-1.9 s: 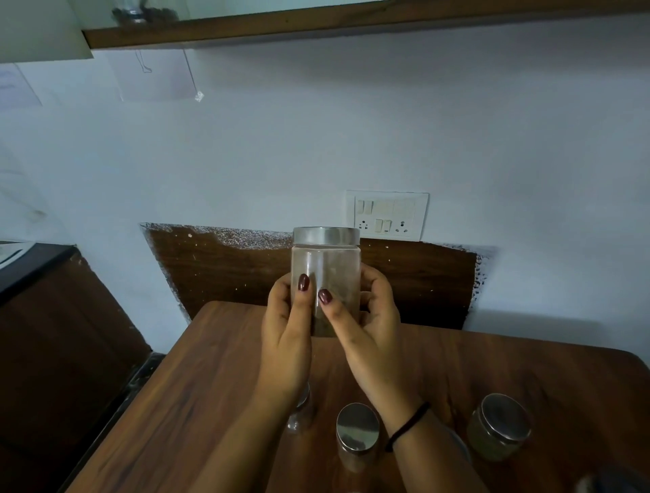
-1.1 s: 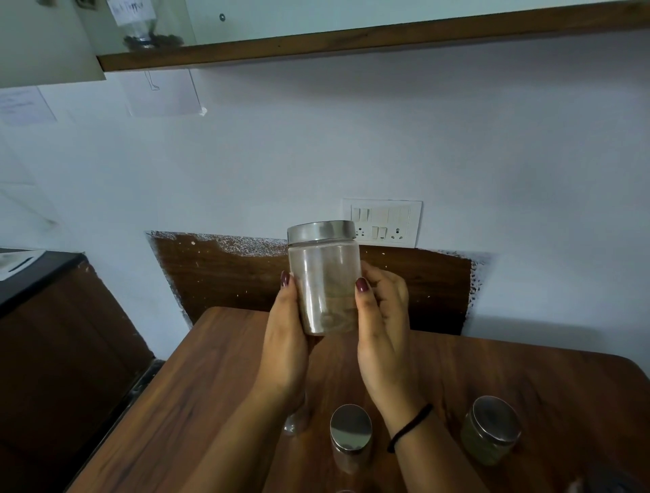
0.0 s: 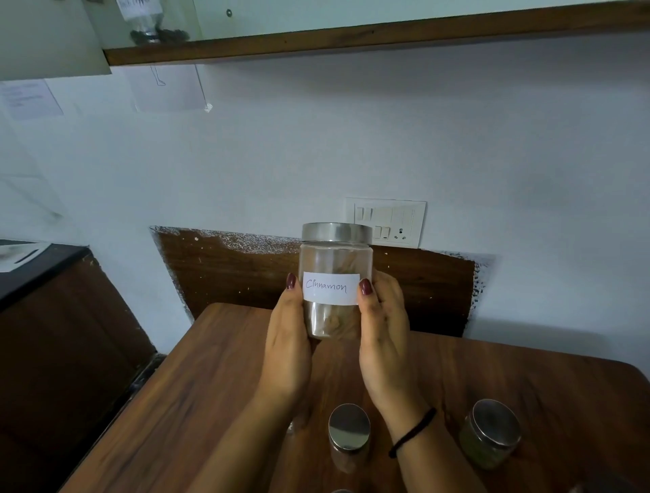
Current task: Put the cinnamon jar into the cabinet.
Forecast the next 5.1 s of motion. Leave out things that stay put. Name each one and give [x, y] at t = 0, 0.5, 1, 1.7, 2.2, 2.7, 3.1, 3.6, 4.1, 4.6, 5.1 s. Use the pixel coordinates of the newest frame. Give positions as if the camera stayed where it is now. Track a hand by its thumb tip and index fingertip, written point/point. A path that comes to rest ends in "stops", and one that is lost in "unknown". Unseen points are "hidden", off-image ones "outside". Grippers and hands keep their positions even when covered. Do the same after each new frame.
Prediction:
cinnamon jar with steel lid: [335, 281] [323, 275] [320, 277] [309, 271] [252, 164] [182, 33] outside outside outside outside outside
left hand: [306, 286]/[329, 271] [287, 275]/[323, 276] [279, 280]/[317, 279] [272, 272]/[306, 270] unknown
right hand: [360, 284]/[350, 263] [344, 292]/[344, 256] [350, 300]/[339, 260] [334, 286]/[328, 252] unknown

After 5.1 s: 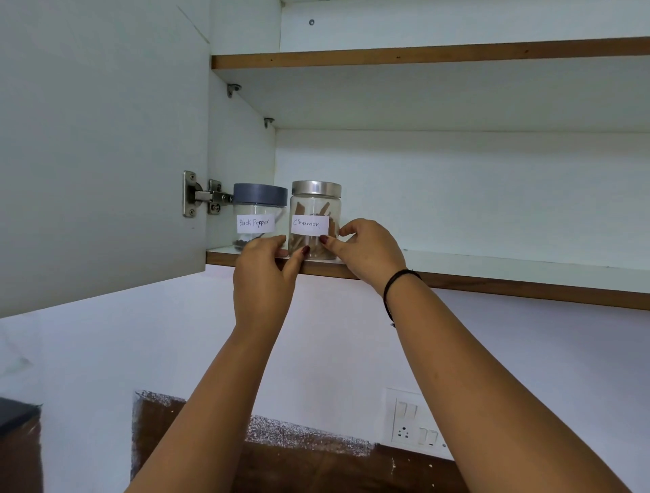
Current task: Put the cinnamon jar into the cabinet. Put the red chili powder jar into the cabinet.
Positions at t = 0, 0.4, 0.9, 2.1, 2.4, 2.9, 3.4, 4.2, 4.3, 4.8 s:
left hand: [301, 244]/[281, 233] [299, 245]/[282, 236] [298, 245]/[285, 236] [294, 249]/[292, 239] [292, 247]/[287, 231] [306, 265]/[314, 253] [374, 360]/[390, 355] outside outside outside
right hand: [322, 232]/[342, 228] [321, 233]/[339, 241] [318, 233]/[339, 245] [321, 235]/[336, 236] [328, 234]/[344, 222] [361, 280]/[358, 291] [427, 367]/[418, 374] outside outside outside

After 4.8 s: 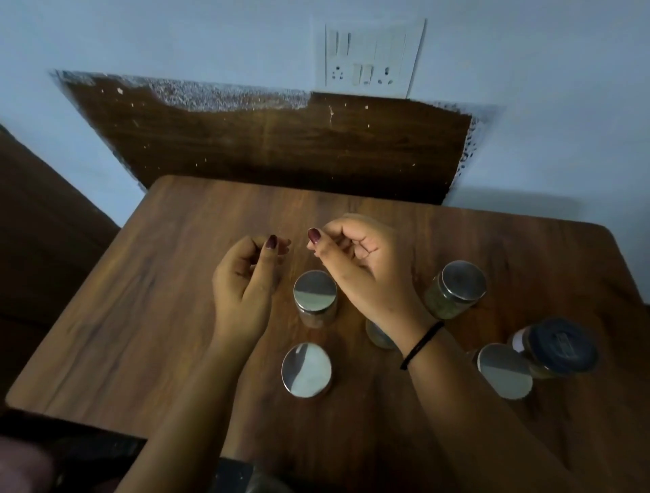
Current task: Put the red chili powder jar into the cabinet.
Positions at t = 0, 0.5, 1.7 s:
red chili powder jar with steel lid: [307, 370] [307, 370] [279, 269]
left hand: [268, 241]/[283, 244] [292, 335]/[298, 328] [271, 271]/[257, 210]
right hand: [316, 231]/[315, 243] [297, 319]/[297, 324] [318, 251]/[303, 253]

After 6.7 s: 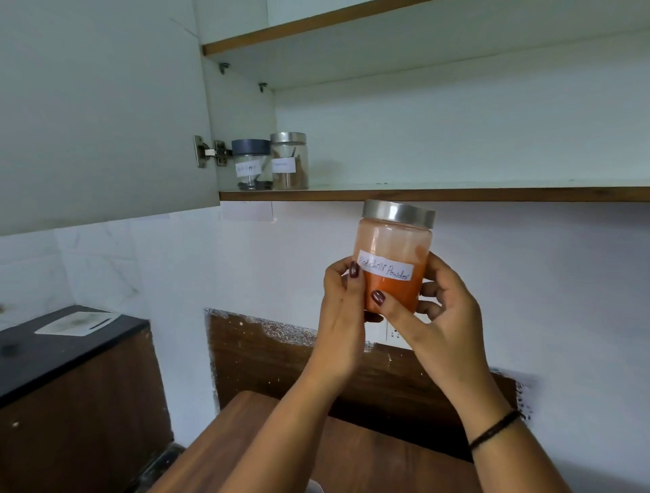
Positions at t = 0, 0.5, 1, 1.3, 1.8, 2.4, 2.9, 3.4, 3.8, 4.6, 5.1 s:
red chili powder jar with steel lid: [392, 258] [344, 196] [324, 154] [328, 159] [329, 161] stops
right hand: [378, 298]/[408, 249] [326, 221]/[356, 184] [306, 172]/[331, 146] [312, 175]/[332, 152] [319, 176]/[346, 154] [317, 175]/[340, 175] [312, 175]/[339, 179] [316, 176]/[342, 167] [318, 174]/[341, 170] [325, 189]/[324, 194] [300, 279]/[300, 291]

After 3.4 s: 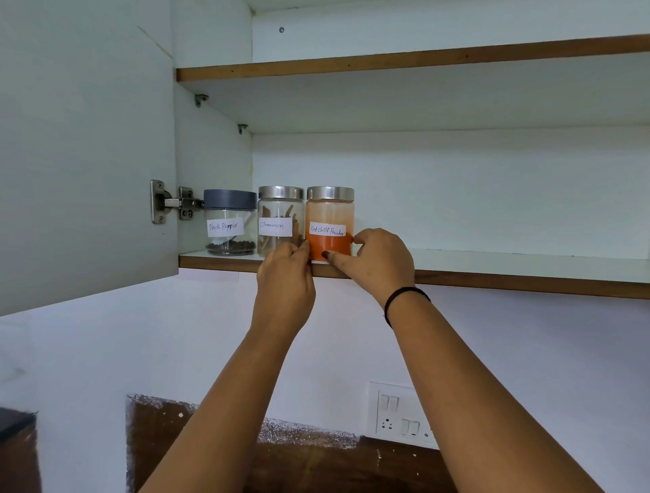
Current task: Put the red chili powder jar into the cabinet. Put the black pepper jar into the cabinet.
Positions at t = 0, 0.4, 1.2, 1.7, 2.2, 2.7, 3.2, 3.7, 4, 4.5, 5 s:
black pepper jar with steel lid: hidden hidden hidden outside outside outside outside outside outside outside [522, 474]
left hand: [305, 255]/[306, 240] [305, 255]/[305, 239] [303, 267]/[312, 249] [261, 433]/[277, 413] outside outside outside outside outside outside [405, 423]/[475, 425]
right hand: [325, 245]/[354, 234] [329, 243]/[352, 237] [351, 271]/[348, 277] [318, 412]/[315, 429] outside outside outside outside outside outside [563, 449]/[494, 436]

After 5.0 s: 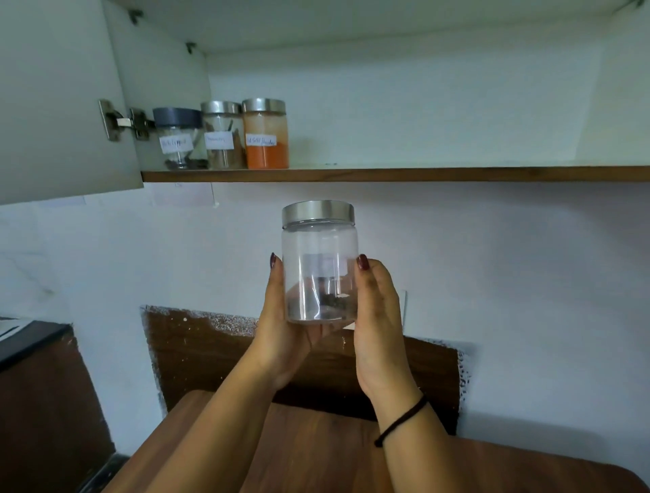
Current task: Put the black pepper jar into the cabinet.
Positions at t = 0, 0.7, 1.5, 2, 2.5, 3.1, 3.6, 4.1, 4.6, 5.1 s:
black pepper jar with steel lid: [320, 262] [387, 229] [377, 213] [344, 206] [315, 166] [285, 121] [288, 125] [291, 127] stops
left hand: [282, 260]/[341, 266] [357, 220]/[364, 242] [318, 223]/[363, 225] [297, 215]/[333, 210] [294, 184]/[309, 175] [288, 161]/[273, 124] [291, 160]/[279, 132] [292, 158]/[284, 143] stops
right hand: [361, 255]/[338, 263] [358, 255]/[397, 208] [403, 241]/[394, 204] [339, 237]/[373, 188] [316, 206]/[357, 156] [298, 159]/[331, 113] [296, 152]/[324, 107] [300, 152]/[325, 126] [301, 152]/[325, 130] [302, 150]/[330, 135]

